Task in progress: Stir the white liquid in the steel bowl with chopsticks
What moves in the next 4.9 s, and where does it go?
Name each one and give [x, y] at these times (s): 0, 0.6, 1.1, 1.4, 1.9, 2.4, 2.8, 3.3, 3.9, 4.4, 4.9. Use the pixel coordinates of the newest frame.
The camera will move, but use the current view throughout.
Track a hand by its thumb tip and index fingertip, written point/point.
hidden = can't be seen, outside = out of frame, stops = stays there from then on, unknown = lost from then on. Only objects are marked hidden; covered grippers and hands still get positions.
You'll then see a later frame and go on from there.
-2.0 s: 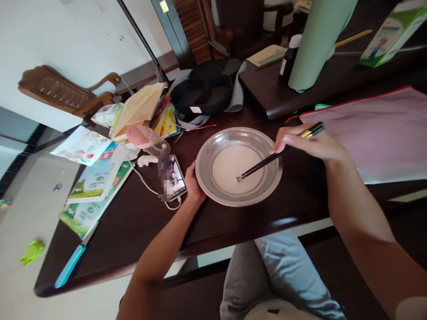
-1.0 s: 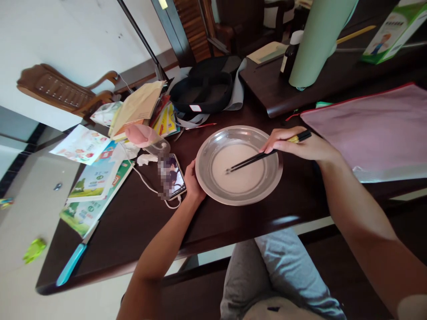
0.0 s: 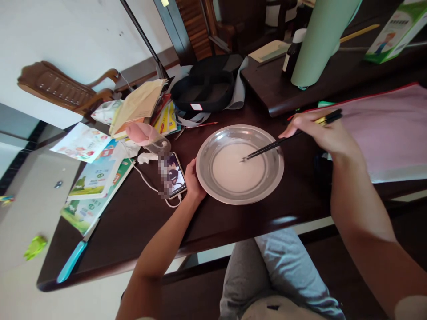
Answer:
pair of black chopsticks with gold bands: [292, 136] [285, 149] [273, 153] [293, 142] [279, 149] [272, 151] [276, 151] [273, 147] [299, 136] [299, 138] [290, 145]
left hand: [196, 157]/[202, 161] [196, 156]/[202, 161] [195, 157]/[201, 162] [197, 155]/[201, 151] [194, 153]/[198, 144] stops
right hand: [284, 121]/[283, 139] [280, 131]/[279, 151] [273, 143]/[272, 156] [285, 124]/[285, 144] [277, 136]/[276, 150] [272, 143]/[271, 155] [274, 141]/[273, 154] [273, 138]/[271, 150] [290, 120]/[288, 138] [289, 121]/[288, 140] [284, 128]/[284, 147]

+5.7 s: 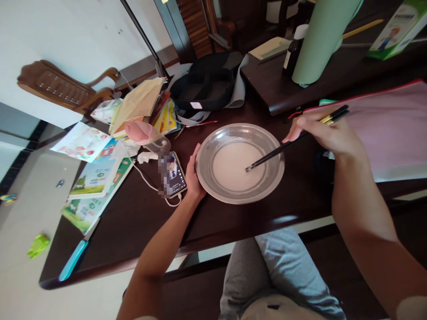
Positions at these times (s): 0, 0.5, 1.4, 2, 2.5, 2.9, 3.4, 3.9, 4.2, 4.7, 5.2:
pair of black chopsticks with gold bands: [297, 140] [285, 148] [284, 150] [290, 137] [301, 134] [295, 134] [301, 135] [296, 141] [293, 136] [297, 139] [286, 148]
right hand: [288, 121]/[288, 141] [280, 134]/[279, 150] [280, 135]/[279, 151] [284, 122]/[281, 139] [291, 117]/[290, 137] [288, 118]/[284, 137] [292, 116]/[291, 137] [288, 122]/[287, 142] [286, 121]/[283, 139] [287, 121]/[287, 142] [279, 131]/[280, 150]

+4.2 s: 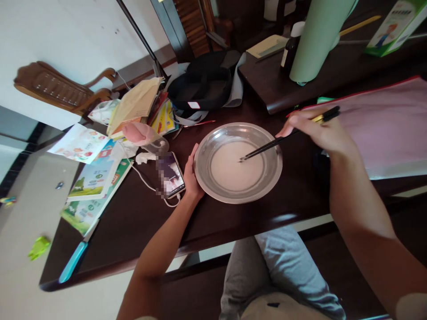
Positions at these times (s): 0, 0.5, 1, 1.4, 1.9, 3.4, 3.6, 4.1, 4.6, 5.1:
pair of black chopsticks with gold bands: [290, 135] [294, 138] [283, 147] [286, 145] [274, 150] [297, 138] [270, 149] [280, 140] [291, 135] [295, 138]
right hand: [282, 119]/[280, 138] [283, 120]/[284, 141] [276, 130]/[277, 149] [279, 128]/[279, 147] [272, 138]/[272, 153] [285, 119]/[286, 141] [268, 137]/[268, 151] [275, 127]/[273, 143] [281, 118]/[281, 137] [285, 120]/[284, 141]

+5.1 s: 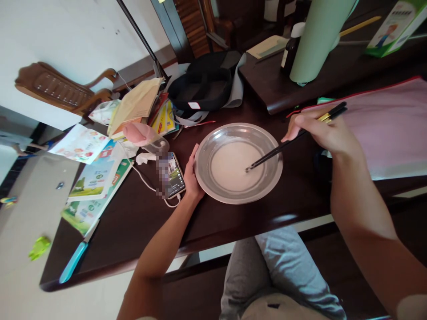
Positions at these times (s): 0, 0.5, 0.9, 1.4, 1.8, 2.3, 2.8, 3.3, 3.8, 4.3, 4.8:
pair of black chopsticks with gold bands: [296, 138] [286, 148] [288, 145] [280, 149] [285, 146] [271, 149] [275, 143] [290, 136] [293, 139] [280, 148] [271, 149]
right hand: [286, 120]/[285, 141] [277, 131]/[279, 149] [279, 129]/[280, 148] [274, 135]/[275, 151] [277, 131]/[278, 148] [271, 139]/[269, 151] [273, 134]/[272, 147] [281, 121]/[279, 139] [283, 122]/[283, 142] [274, 136]/[274, 151] [271, 140]/[268, 152]

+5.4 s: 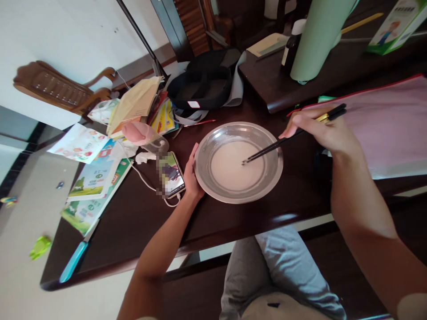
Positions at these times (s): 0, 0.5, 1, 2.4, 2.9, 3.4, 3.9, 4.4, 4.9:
pair of black chopsticks with gold bands: [294, 135] [287, 145] [273, 150] [295, 136] [295, 141] [277, 149] [272, 146] [288, 136] [297, 138]
right hand: [282, 119]/[282, 139] [277, 129]/[279, 147] [270, 138]/[271, 152] [285, 120]/[283, 140] [285, 123]/[284, 143] [273, 139]/[272, 153] [271, 137]/[269, 150] [279, 123]/[278, 140] [285, 121]/[286, 142]

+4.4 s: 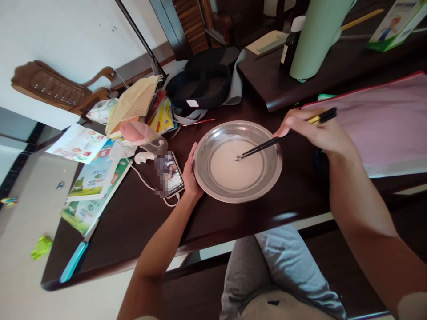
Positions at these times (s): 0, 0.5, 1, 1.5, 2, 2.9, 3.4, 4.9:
pair of black chopsticks with gold bands: [286, 135] [295, 137] [282, 149] [271, 147] [279, 139] [290, 135] [292, 140] [277, 139]
right hand: [278, 122]/[276, 139] [284, 120]/[284, 141] [274, 136]/[274, 151] [271, 138]/[268, 150] [274, 128]/[273, 142] [280, 119]/[279, 139] [281, 124]/[281, 144] [273, 128]/[271, 143]

